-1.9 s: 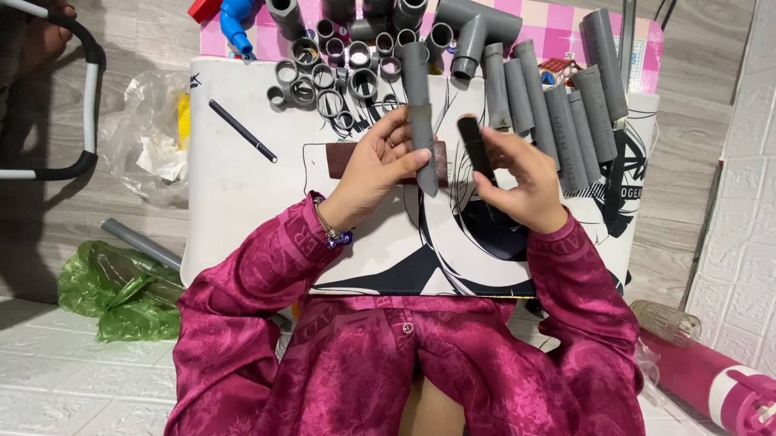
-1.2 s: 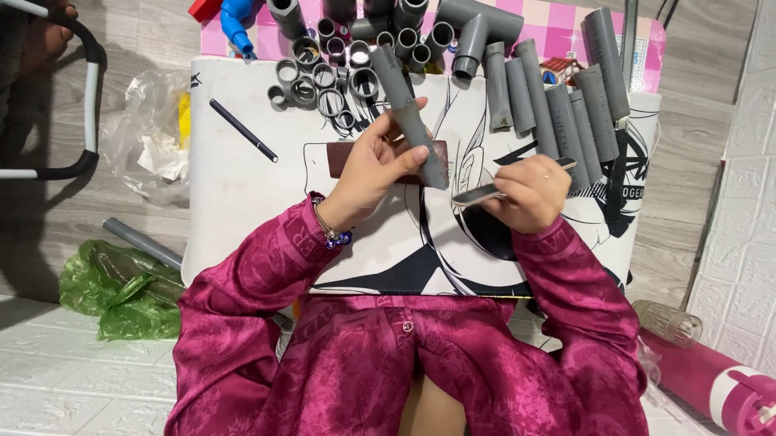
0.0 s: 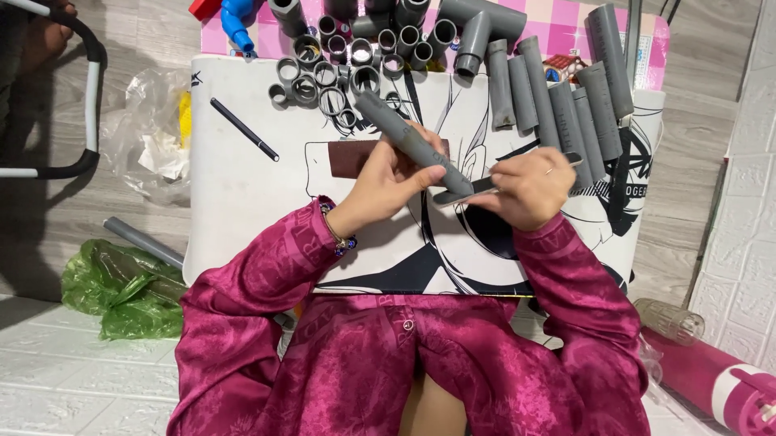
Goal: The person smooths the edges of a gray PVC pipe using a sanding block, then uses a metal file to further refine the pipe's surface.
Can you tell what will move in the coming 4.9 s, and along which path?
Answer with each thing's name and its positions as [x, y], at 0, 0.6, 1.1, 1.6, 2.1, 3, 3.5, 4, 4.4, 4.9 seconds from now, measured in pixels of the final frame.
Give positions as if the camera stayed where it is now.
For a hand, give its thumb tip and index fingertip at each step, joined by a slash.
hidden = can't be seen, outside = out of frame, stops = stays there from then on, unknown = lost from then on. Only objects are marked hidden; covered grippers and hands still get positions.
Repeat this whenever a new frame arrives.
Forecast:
gray PVC pipe with pointed tip: [413, 144] [398, 125] [407, 137] [404, 135] [407, 141] [423, 132] [441, 146] [445, 145] [434, 136] [439, 137]
long flat black file: [507, 179] [508, 188] [492, 190] [510, 166] [482, 183] [495, 196] [507, 181] [484, 203] [496, 180] [485, 194]
left hand: [441, 169]/[430, 139] [427, 150]/[409, 125] [435, 161]/[423, 131] [430, 159]/[418, 132] [434, 164]/[420, 133] [434, 164]/[425, 101] [438, 177]/[437, 110] [441, 179]/[439, 112] [432, 170]/[423, 105] [437, 169]/[428, 103]
right hand: [461, 194]/[491, 181] [475, 187]/[483, 194] [470, 201]/[474, 180] [491, 160]/[493, 152] [463, 192]/[476, 167] [464, 223]/[497, 185] [480, 198]/[507, 174] [456, 214]/[484, 193] [460, 194]/[495, 166] [455, 204]/[484, 181]

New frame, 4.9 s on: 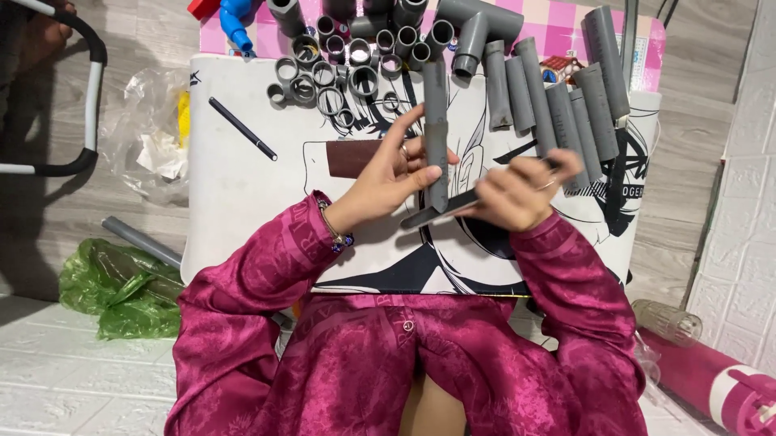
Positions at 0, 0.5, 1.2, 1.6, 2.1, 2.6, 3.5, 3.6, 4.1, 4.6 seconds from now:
gray PVC pipe with pointed tip: [436, 137] [425, 126] [427, 125] [418, 120] [407, 128] [402, 136] [396, 137] [390, 134] [397, 136] [383, 119]
long flat black file: [483, 194] [504, 175] [503, 172] [561, 149] [478, 183] [476, 182] [494, 171] [506, 158] [495, 168] [538, 119]
left hand: [434, 169]/[425, 103] [428, 162]/[414, 98] [429, 159]/[413, 97] [426, 153]/[403, 91] [428, 156]/[408, 104] [430, 156]/[409, 123] [429, 154]/[404, 129] [426, 151]/[400, 127] [433, 154]/[408, 131] [409, 133]/[387, 98]
right hand: [453, 204]/[482, 181] [463, 189]/[496, 162] [460, 187]/[495, 158] [537, 157]/[552, 132] [454, 186]/[485, 170] [456, 184]/[496, 166] [464, 171]/[485, 163] [482, 163]/[507, 149] [450, 172]/[474, 164] [502, 138]/[543, 119]

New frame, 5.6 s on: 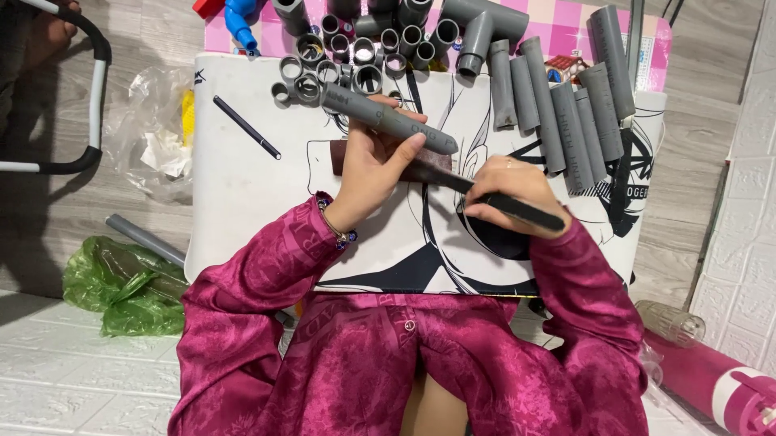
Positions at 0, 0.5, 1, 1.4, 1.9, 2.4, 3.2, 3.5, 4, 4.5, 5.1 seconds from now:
gray PVC pipe with pointed tip: [390, 121] [397, 146] [412, 165] [397, 124] [402, 122] [404, 124] [409, 111] [414, 106] [437, 129] stops
long flat black file: [485, 194] [515, 205] [499, 192] [531, 145] [520, 159] [534, 164] [551, 135] [546, 125] [533, 165] [513, 175] [503, 177]
left hand: [419, 136]/[395, 105] [437, 158]/[404, 139] [450, 177]/[419, 154] [427, 144]/[396, 91] [426, 151]/[401, 89] [433, 149]/[406, 97] [419, 139]/[403, 85] [415, 133]/[408, 79] [432, 159]/[431, 102] stops
right hand: [466, 212]/[468, 200] [480, 220]/[485, 190] [471, 190]/[473, 182] [519, 139]/[531, 129] [502, 153]/[508, 147] [526, 148]/[519, 149] [570, 123]/[555, 116] [543, 127]/[544, 112] [509, 183]/[509, 165] [499, 185]/[493, 171] [488, 180]/[485, 173]

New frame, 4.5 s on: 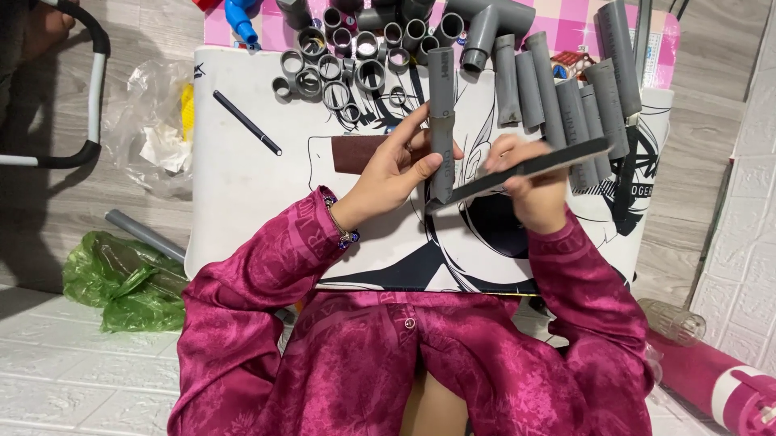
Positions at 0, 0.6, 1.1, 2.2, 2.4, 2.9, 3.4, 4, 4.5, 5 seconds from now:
long flat black file: [519, 174] [509, 177] [514, 170] [526, 185] [533, 185] [544, 197] [520, 196] [590, 194] [501, 246] [478, 245]
right hand: [505, 185]/[498, 170] [494, 179]/[490, 172] [502, 163]/[499, 167] [502, 186]/[502, 185] [506, 187]/[505, 183] [522, 198]/[522, 187] [493, 197]/[497, 189] [609, 198]/[597, 182] [475, 254]/[493, 229] [457, 246]/[470, 229]

